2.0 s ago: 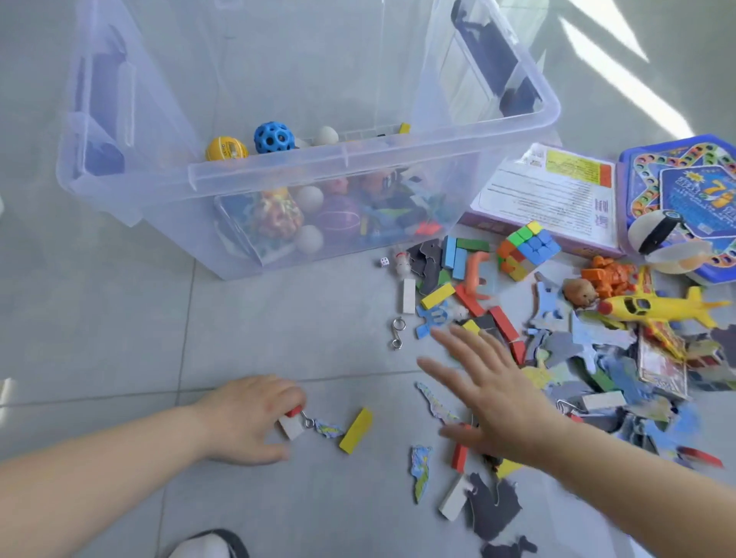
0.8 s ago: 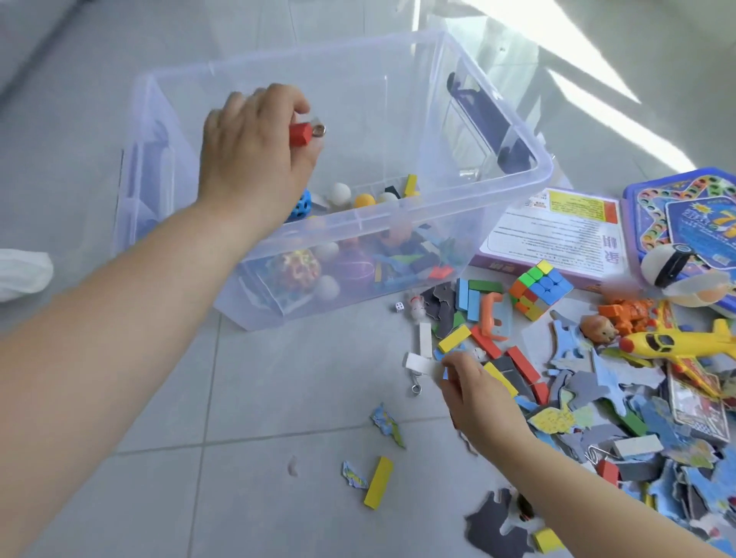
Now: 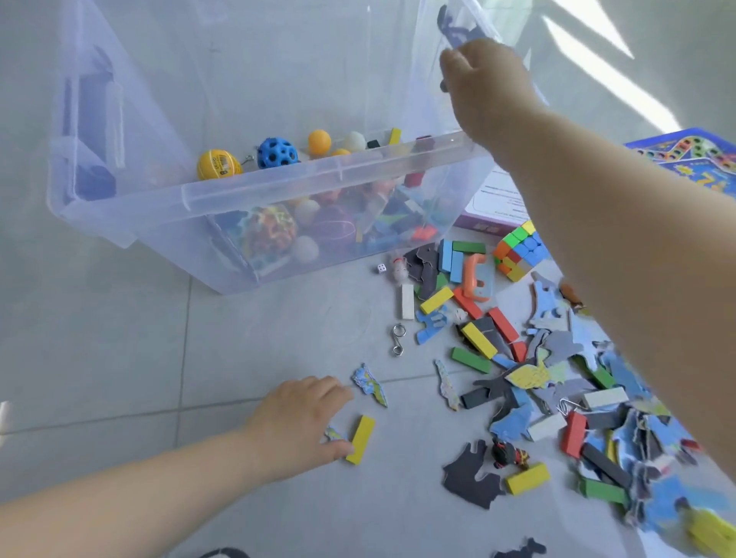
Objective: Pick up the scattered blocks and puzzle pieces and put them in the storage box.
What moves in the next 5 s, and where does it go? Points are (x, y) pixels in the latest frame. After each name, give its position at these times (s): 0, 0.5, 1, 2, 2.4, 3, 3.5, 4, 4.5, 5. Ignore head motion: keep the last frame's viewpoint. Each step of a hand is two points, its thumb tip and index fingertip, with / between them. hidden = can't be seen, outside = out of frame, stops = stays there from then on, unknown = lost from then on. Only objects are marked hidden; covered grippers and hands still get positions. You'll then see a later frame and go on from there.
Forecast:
blue and green puzzle piece: (369, 384) (369, 384) (372, 411) hidden hidden hidden hidden hidden hidden hidden
yellow wooden block: (361, 439) (361, 439) (361, 439) (361, 439) (361, 439) (364, 433) (395, 349) (390, 347) (359, 327) (343, 327)
bunch of yellow and green blocks: (476, 346) (476, 346) (463, 337) (416, 40) hidden hidden hidden hidden hidden hidden
metal ring puzzle: (398, 339) (398, 339) (398, 339) (398, 339) (398, 339) (398, 339) (397, 353) (398, 353) (372, 328) (356, 327)
yellow map puzzle piece: (528, 375) (528, 375) (528, 375) (528, 375) (528, 375) (528, 375) (528, 375) (528, 375) (513, 359) (502, 346)
left hand: (354, 452)/(353, 405) (339, 486)/(373, 384) (349, 442)/(365, 408) (250, 104)/(241, 52) (380, 368)/(394, 337) (334, 464)/(362, 416) (397, 342)/(414, 312) (400, 349)/(387, 342) (375, 322)/(380, 307) (360, 318)/(367, 306)
right hand: (446, 49)/(441, 90) (457, 392)/(468, 314) (462, 349)/(461, 318) (416, 50)/(425, 23) (458, 233)/(459, 192) outside/(481, 453) (469, 435)/(464, 386) (483, 416)/(493, 410) (481, 394)/(478, 334) (509, 369)/(500, 352)

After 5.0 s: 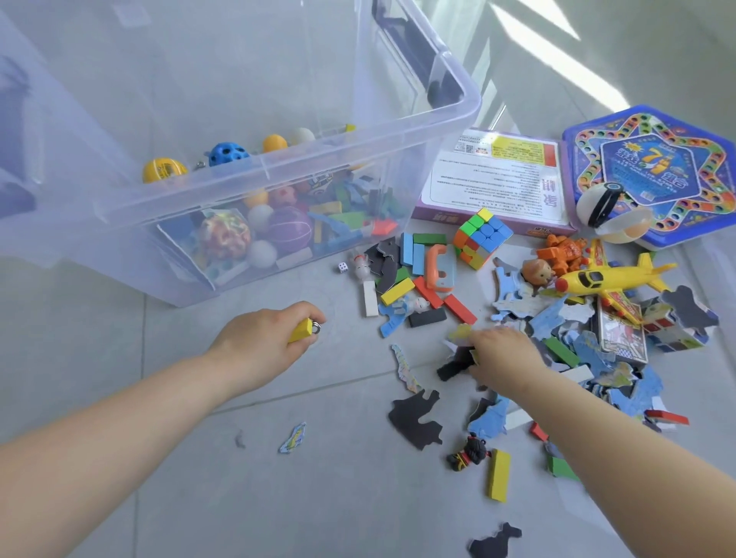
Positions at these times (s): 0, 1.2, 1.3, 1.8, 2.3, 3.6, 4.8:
small blue patterned puzzle piece: (293, 438) (293, 438) (296, 438) (309, 436) (330, 424) (359, 312) hidden
large black puzzle piece: (415, 420) (415, 420) (415, 420) (404, 416) (443, 365) (469, 220) hidden
thin pale puzzle piece: (405, 368) (405, 368) (405, 368) (405, 368) (405, 368) (373, 311) hidden
black bird-shaped puzzle piece: (492, 543) (492, 543) (492, 543) (492, 543) (492, 543) (492, 543) outside
left hand: (317, 320)/(325, 306) (296, 401)/(294, 404) (289, 497)/(287, 460) (267, 510)/(279, 459) (329, 409)/(332, 404) (369, 310)/(363, 309) (372, 460)/(372, 463)
right hand: (474, 357)/(467, 340) (397, 241)/(386, 220) (395, 324)/(389, 301) (402, 429)/(414, 384) (446, 371)/(433, 342) (459, 221)/(474, 196) outside/(507, 530)

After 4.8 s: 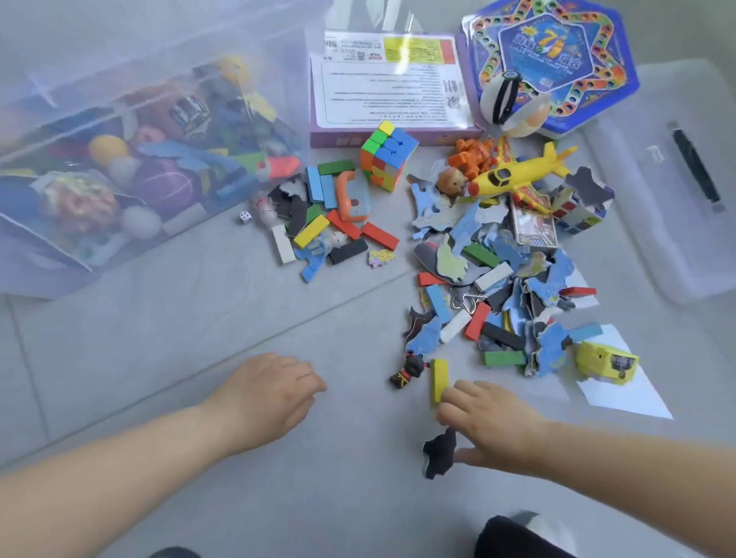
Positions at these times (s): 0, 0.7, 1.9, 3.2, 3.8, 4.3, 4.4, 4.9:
black bird-shaped puzzle piece: (439, 453) (433, 434) hidden hidden hidden hidden hidden hidden
black and red toy figure: (408, 370) (399, 372) hidden outside hidden hidden hidden hidden
yellow wooden block: (439, 381) (443, 371) hidden (183, 44) hidden hidden hidden hidden
toy with orange handle: (348, 197) (348, 197) (348, 197) (348, 197) (348, 197) (350, 199) (357, 199) outside
white wooden block: (283, 244) (283, 244) (283, 244) (283, 244) hidden hidden hidden (212, 280)
left hand: (311, 401)/(315, 404) (395, 365)/(401, 347) (419, 333)/(410, 317) outside (315, 263)/(307, 196) (254, 241)/(260, 228) (239, 241)/(254, 213) (230, 263)/(207, 241)
right hand: (463, 507)/(450, 425) (432, 486)/(449, 439) (489, 341)/(499, 318) outside (315, 218)/(333, 152) (345, 204)/(345, 171) (347, 204)/(349, 165) outside

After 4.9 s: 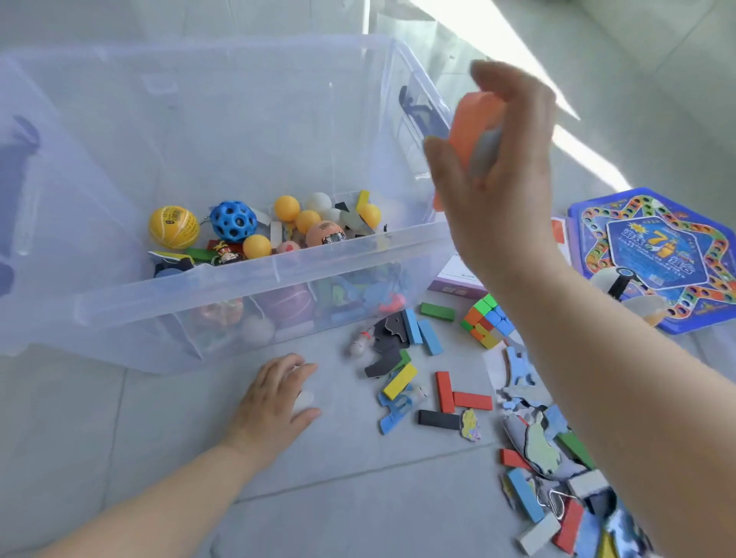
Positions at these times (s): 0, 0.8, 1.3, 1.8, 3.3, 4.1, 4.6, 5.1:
white wooden block: (302, 400) (294, 397) (313, 312) hidden hidden hidden hidden hidden
bunch of black puzzle pieces: (386, 344) (386, 344) (386, 344) (386, 344) (410, 342) (333, 379) (231, 188) hidden
green wooden block: (437, 311) (437, 311) (437, 311) (437, 311) (437, 311) (435, 323) (431, 334) (451, 301)
pair of blue wooden blocks: (421, 331) (421, 331) (421, 331) (421, 331) (421, 331) (421, 331) (415, 331) (401, 320)
left hand: (326, 391)/(310, 361) (300, 405)/(299, 384) (328, 287)/(328, 258) (300, 260)/(282, 260) (417, 351)/(406, 301) (356, 388)/(356, 373) (282, 203)/(287, 140) (306, 316)/(325, 308)
right hand: (437, 143)/(472, 78) (387, 424)/(393, 342) (386, 396)/(392, 378) (419, 440)/(398, 384) (443, 173)/(442, 154) (445, 329)/(443, 315) (434, 342)/(435, 328) (404, 325)/(414, 311)

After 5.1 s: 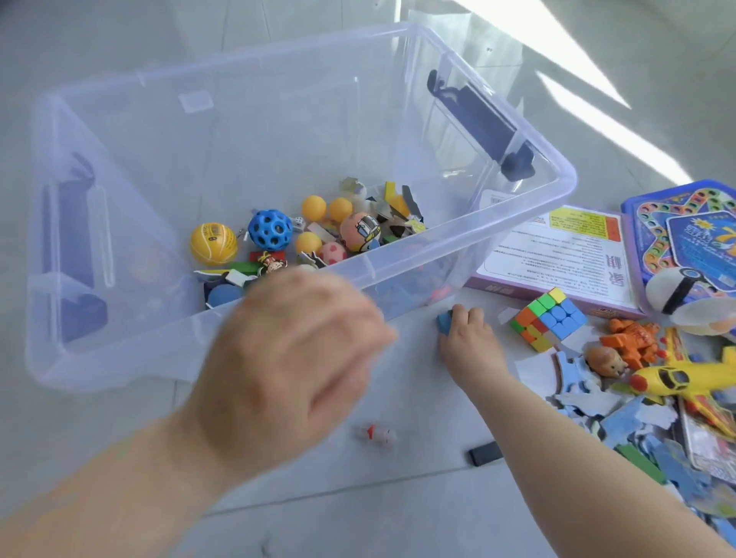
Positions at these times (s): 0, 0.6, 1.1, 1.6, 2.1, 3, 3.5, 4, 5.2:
green wooden block: (503, 309) (591, 215) hidden hidden hidden hidden hidden hidden hidden
pair of blue wooden blocks: (445, 322) (578, 212) hidden hidden hidden hidden hidden hidden hidden
small white and red figurine: (378, 435) (386, 428) (421, 441) hidden hidden (335, 229) hidden hidden hidden
pair of red wooden blocks: (514, 404) (514, 404) (514, 404) (514, 404) (533, 414) (372, 214) hidden hidden hidden
stack of black and green puzzle pieces: (598, 459) (598, 459) (598, 459) (598, 459) (576, 448) (627, 259) (391, 196) hidden hidden
blue block with small puzzle piece: (583, 510) (583, 510) (583, 510) (583, 510) (583, 510) (583, 510) (583, 510) (583, 510) (520, 470)
playing card box: (712, 446) (712, 446) (712, 446) (712, 446) (712, 446) hidden hidden hidden (671, 424)
left hand: (376, 322)/(392, 314) (368, 454)/(384, 428) (414, 448)/(421, 437) (536, 470)/(550, 402) (511, 430)/(525, 407) (354, 235)/(359, 222) (323, 205)/(311, 166) (490, 468)/(468, 476) (528, 472)/(526, 457)
right hand: (448, 328)/(457, 313) (543, 226)/(574, 159) (488, 174)/(484, 138) (593, 506)/(607, 417) (566, 472)/(578, 447) (590, 266)/(631, 212) (383, 190)/(384, 128) (627, 374)/(614, 340) (674, 519)/(664, 456)

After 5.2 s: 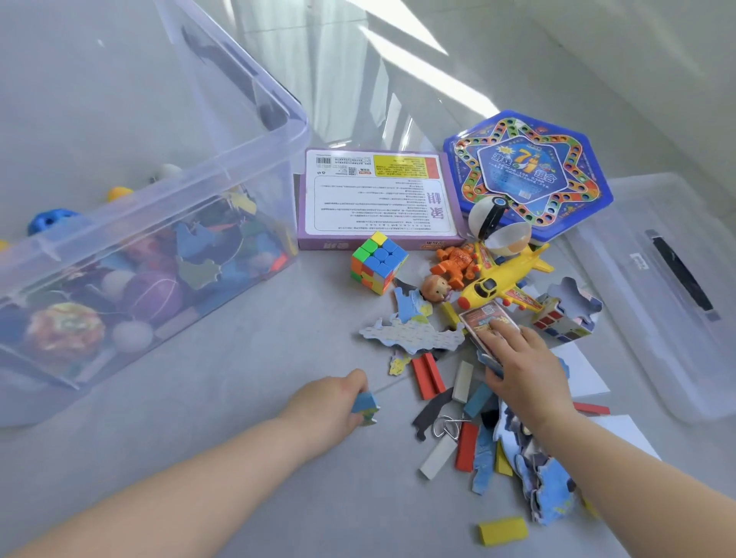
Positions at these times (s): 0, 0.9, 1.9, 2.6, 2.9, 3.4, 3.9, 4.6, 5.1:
playing card box: (488, 326) (158, 90) hidden hidden hidden hidden hidden (42, 223) (42, 223)
long jagged puzzle pieces: (411, 335) (411, 335) (332, 333) (339, 363) (349, 340) (144, 134) (143, 178) hidden hidden
stack of blue and black puzzle pieces: (517, 443) hidden (518, 427) (502, 381) (519, 351) (311, 87) (47, 98) hidden hidden
left hand: (367, 405)/(364, 392) (3, 200)/outside (393, 405)/(391, 320) (333, 370)/(356, 356) (322, 348)/(340, 336) outside outside (215, 389)/(240, 385) (412, 404)/(408, 339)
right hand: (500, 402)/(488, 354) (135, 105)/(118, 65) (478, 449)/(515, 366) (502, 391)/(492, 348) (524, 369)/(515, 324) (340, 140)/outside (100, 113)/(97, 84) (356, 244)/(349, 216) (418, 355)/(455, 282)

